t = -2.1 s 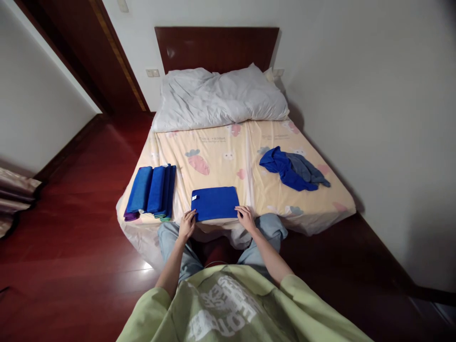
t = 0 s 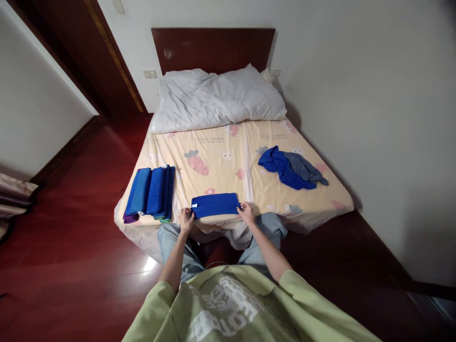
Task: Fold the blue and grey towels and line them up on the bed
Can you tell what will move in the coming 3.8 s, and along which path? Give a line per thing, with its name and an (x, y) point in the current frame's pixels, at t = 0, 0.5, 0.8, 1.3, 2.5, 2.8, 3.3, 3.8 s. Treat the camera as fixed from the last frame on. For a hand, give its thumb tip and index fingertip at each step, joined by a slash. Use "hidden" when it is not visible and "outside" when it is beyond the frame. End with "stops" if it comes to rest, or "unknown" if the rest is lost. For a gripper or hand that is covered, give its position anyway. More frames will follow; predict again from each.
blue towel: (215, 205) (215, 205) (215, 204) (214, 208) (213, 204) (212, 204) (191, 205) (133, 196)
left hand: (193, 212)/(192, 212) (195, 217)/(197, 210) (194, 216)/(197, 208) (190, 217)/(193, 212) (196, 211)/(198, 206) (195, 211)/(199, 207) (182, 224)/(187, 217) (145, 223)/(148, 213)
right hand: (238, 207)/(240, 207) (239, 213)/(232, 206) (238, 212)/(232, 205) (240, 213)/(235, 208) (234, 207)/(229, 203) (237, 207)/(230, 202) (220, 186)/(213, 188) (153, 171)/(151, 174)

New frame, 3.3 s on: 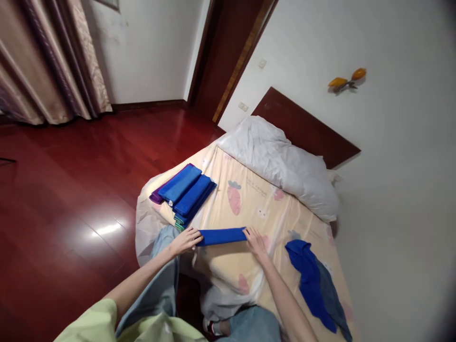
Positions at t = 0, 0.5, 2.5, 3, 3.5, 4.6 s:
blue towel: (222, 236) (187, 185) (203, 192) stops
blue towel: (309, 282) (309, 282) (309, 282) (308, 269) (243, 251) (227, 257)
left hand: (196, 242)/(203, 239) (170, 211)/(179, 205) unknown
right hand: (249, 237)/(240, 231) (207, 175)/(203, 175) unknown

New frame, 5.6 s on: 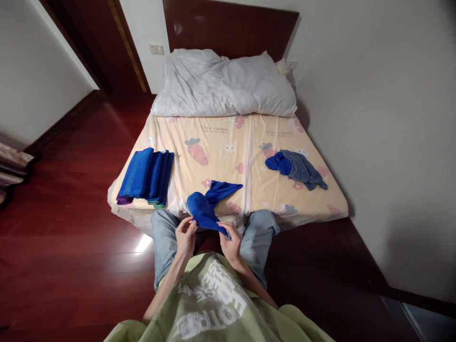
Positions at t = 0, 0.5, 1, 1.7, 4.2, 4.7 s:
blue towel: (209, 205) (205, 207) (197, 211) (172, 228) (150, 236) (205, 228)
left hand: (195, 221)/(193, 217) (183, 231)/(186, 224) (174, 235)/(179, 229) (146, 233)/(147, 229) (84, 237)/(68, 217) (92, 201)/(94, 199)
right hand: (222, 228)/(218, 226) (185, 232)/(177, 227) (201, 225)/(194, 221) (182, 227)/(176, 221) (261, 207)/(261, 206) (322, 204)/(316, 206)

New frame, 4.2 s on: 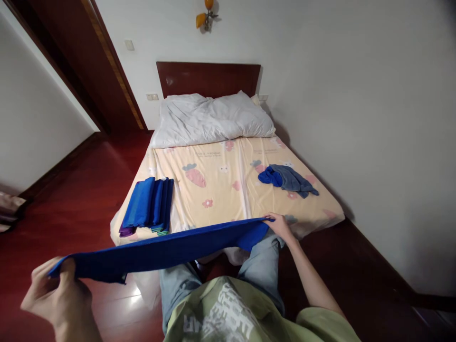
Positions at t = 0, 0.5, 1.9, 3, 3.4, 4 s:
blue towel: (167, 250) (215, 234) (238, 208) (230, 185) (230, 206) (228, 209)
left hand: (103, 264)/(92, 244) (107, 230)/(108, 228) (151, 188)/(153, 190) (176, 194)/(175, 199) (183, 224)/(182, 228) (183, 192)/(185, 191)
right hand: (263, 219)/(262, 218) (313, 207)/(310, 210) (331, 186)/(330, 193) (289, 193)/(292, 196) (283, 215)/(285, 216) (270, 189)/(269, 189)

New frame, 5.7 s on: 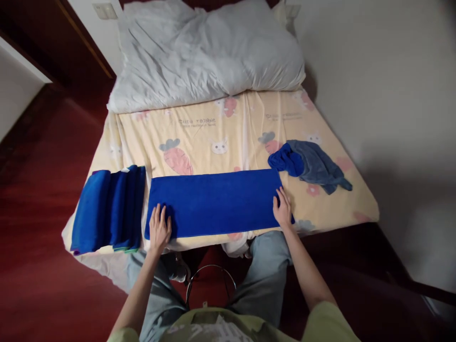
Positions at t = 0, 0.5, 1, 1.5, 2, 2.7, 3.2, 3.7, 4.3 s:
left hand: (169, 218)/(165, 205) (156, 269)/(153, 253) (154, 292)/(160, 282) (155, 291)/(160, 282) (155, 289)/(160, 282) (156, 290)/(160, 281) (179, 260)/(184, 254) (215, 179)/(217, 175) (219, 172)/(217, 173)
right hand: (276, 197)/(275, 188) (291, 232)/(293, 220) (242, 258)/(243, 247) (221, 244)/(223, 236) (222, 231)/(222, 232) (225, 230)/(225, 227) (225, 230)/(223, 224) (224, 229)/(221, 226) (223, 231)/(221, 228)

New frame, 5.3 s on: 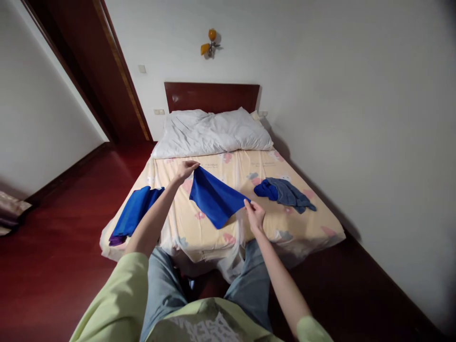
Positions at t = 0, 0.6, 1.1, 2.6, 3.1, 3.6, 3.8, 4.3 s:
blue towel: (217, 198) (209, 184) (213, 206) (206, 214) (207, 217) (209, 221) stops
left hand: (200, 164)/(199, 165) (174, 154)/(172, 151) (173, 189)/(173, 188) (183, 235)/(182, 236) unknown
right hand: (245, 200)/(245, 208) (247, 158)/(248, 164) (256, 188)/(260, 193) (226, 234)/(228, 239) (229, 240)/(233, 246) (232, 245)/(236, 249) (234, 236)/(235, 238) (224, 211)/(224, 206)

